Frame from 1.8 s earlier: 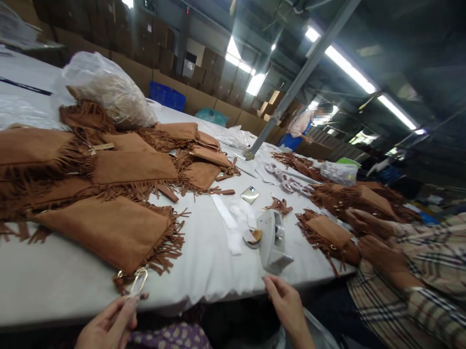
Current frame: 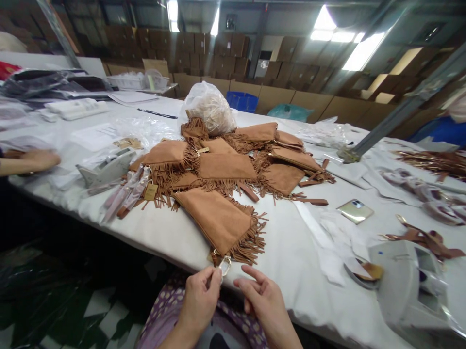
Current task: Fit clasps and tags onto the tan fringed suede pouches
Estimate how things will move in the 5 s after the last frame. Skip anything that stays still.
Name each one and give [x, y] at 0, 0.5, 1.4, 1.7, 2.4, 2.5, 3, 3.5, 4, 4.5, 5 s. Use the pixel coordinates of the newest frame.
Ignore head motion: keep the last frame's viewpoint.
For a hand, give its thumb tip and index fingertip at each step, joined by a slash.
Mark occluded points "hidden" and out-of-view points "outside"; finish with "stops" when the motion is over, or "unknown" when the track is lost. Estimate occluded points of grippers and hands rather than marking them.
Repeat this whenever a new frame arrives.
left hand: [220, 268]/[219, 288] [224, 275]/[227, 289] [222, 277]/[216, 277] [224, 276]/[218, 275] [208, 269]/[210, 268] [209, 270]/[209, 258] [244, 264]/[253, 260] [273, 273]/[273, 277] [272, 236]/[269, 249] [271, 247]/[268, 259] [271, 249]/[268, 259]
right hand: [238, 276]/[240, 267] [221, 265]/[223, 264] [226, 265]/[228, 259] [230, 258]/[223, 271] [238, 275]/[238, 267] [237, 281]/[234, 265] [250, 262]/[246, 258] [288, 269]/[280, 269] [438, 304]/[425, 303] [367, 272]/[365, 275] [344, 266]/[345, 267]

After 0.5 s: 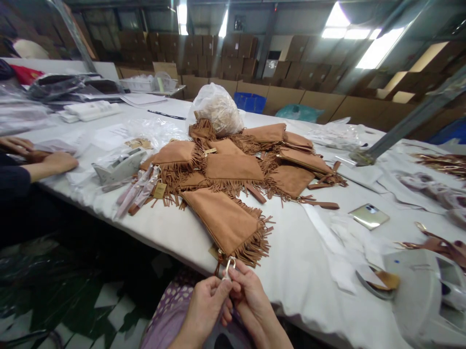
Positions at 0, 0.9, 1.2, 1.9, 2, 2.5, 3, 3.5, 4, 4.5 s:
left hand: [231, 275]/[233, 290] [229, 277]/[223, 277] [232, 276]/[225, 275] [215, 269]/[217, 267] [216, 270]/[216, 257] [252, 265]/[261, 262] [281, 276]/[280, 281] [280, 239]/[276, 252] [279, 250]/[275, 262] [279, 252]/[275, 262]
right hand: [229, 265]/[230, 265] [234, 265]/[235, 260] [238, 259]/[231, 271] [245, 277]/[245, 269] [244, 282]/[241, 265] [258, 264]/[254, 259] [296, 273]/[289, 272] [465, 321]/[450, 319] [383, 282]/[380, 285] [357, 274]/[358, 275]

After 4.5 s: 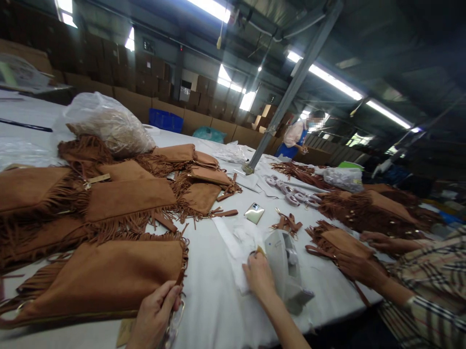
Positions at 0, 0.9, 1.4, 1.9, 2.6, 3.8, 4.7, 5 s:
tan fringed suede pouch with wrist strap: [109, 277] [107, 280] [110, 276] [110, 278] [113, 276] [116, 277] [118, 272] [120, 269]
small translucent white wrapping sheet: hidden hidden [232, 252] [231, 253] [230, 254] [192, 277] [200, 271] [189, 279]
left hand: [179, 287]/[179, 298] [178, 286]/[177, 302] [178, 282]/[176, 301] [179, 282]/[176, 300] [181, 280]/[183, 286] [186, 285]/[186, 300] [178, 295]/[178, 293] [172, 297]/[173, 291]
right hand: [246, 264]/[248, 264] [257, 257]/[257, 263] [235, 250]/[232, 256] unknown

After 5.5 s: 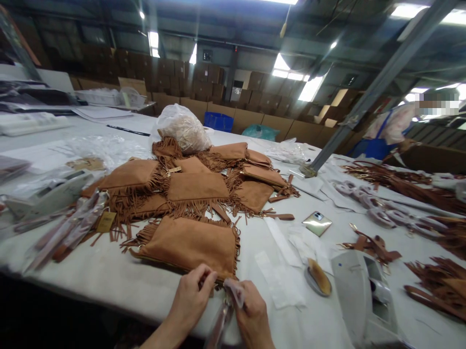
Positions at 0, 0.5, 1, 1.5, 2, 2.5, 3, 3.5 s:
small translucent white wrapping sheet: [234, 291] [221, 294] [212, 297] [213, 291] [215, 289] [215, 301] [213, 305] [220, 305]
left hand: [218, 272]/[217, 285] [220, 288]/[213, 295] [215, 284]/[209, 281] [219, 284]/[212, 301] [220, 287]/[220, 291] [217, 295]/[227, 304] [198, 296]/[202, 291] [211, 298]/[210, 311]
right hand: [233, 288]/[226, 281] [228, 296]/[224, 303] [219, 281]/[226, 301] [220, 282]/[224, 298] [219, 282]/[220, 297] [221, 281]/[219, 293] [221, 281]/[223, 299] [232, 287]/[230, 292]

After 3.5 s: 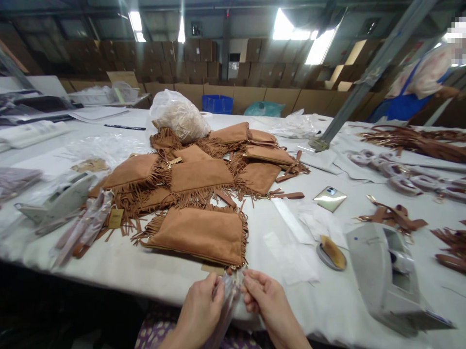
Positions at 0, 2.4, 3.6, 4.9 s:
tan fringed suede pouch with wrist strap: [199, 235] [186, 240] [196, 235] [194, 237]
small translucent white wrapping sheet: [230, 288] [229, 295] [221, 297] [228, 294]
left hand: [222, 282]/[221, 294] [231, 292]/[229, 292] [223, 286]/[223, 270] [228, 291]/[227, 299]
right hand: [240, 271]/[240, 275] outside [224, 276]/[231, 294] [233, 276]/[235, 261]

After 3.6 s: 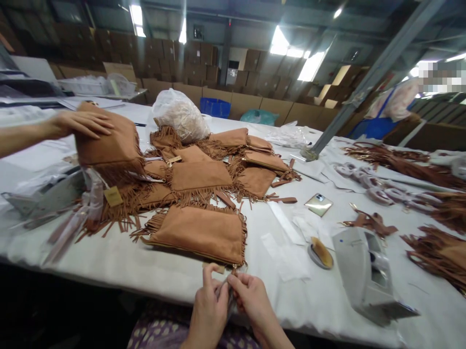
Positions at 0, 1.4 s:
left hand: [227, 281]/[225, 267] [232, 287]/[231, 294]
right hand: [228, 272]/[234, 289] [238, 272]/[237, 259]

